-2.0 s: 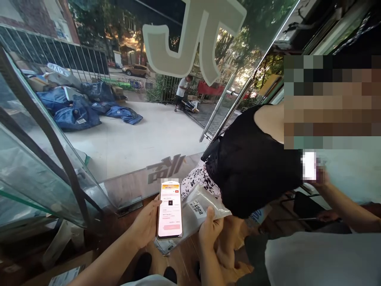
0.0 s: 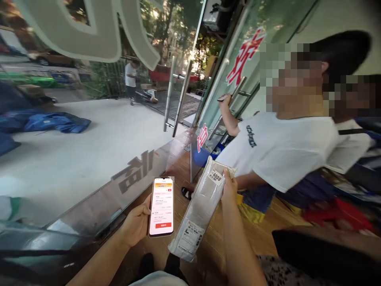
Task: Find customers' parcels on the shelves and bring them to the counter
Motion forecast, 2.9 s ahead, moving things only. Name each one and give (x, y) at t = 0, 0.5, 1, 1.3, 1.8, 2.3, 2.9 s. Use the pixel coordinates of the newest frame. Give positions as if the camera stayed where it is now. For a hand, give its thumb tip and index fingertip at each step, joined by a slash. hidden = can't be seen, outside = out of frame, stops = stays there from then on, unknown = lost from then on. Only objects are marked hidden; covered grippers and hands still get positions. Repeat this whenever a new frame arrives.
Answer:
long white plastic parcel: (200, 209) (268, 231) (355, 257) (379, 277) outside (364, 237) (342, 196)
smartphone: (161, 207) (207, 217) (265, 231) (299, 239) (316, 240) (335, 211) (316, 179)
left hand: (152, 212)/(161, 189) (201, 214)/(205, 193) unknown
right hand: (225, 168)/(222, 170) (306, 190)/(296, 191) outside outside outside outside outside

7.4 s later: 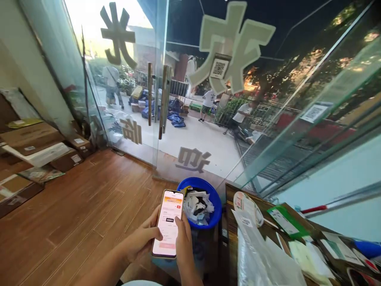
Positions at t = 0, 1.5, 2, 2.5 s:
smartphone: (168, 223) outside outside outside
left hand: (159, 242)/(169, 200) outside outside outside
right hand: (168, 217)/(168, 208) outside unknown

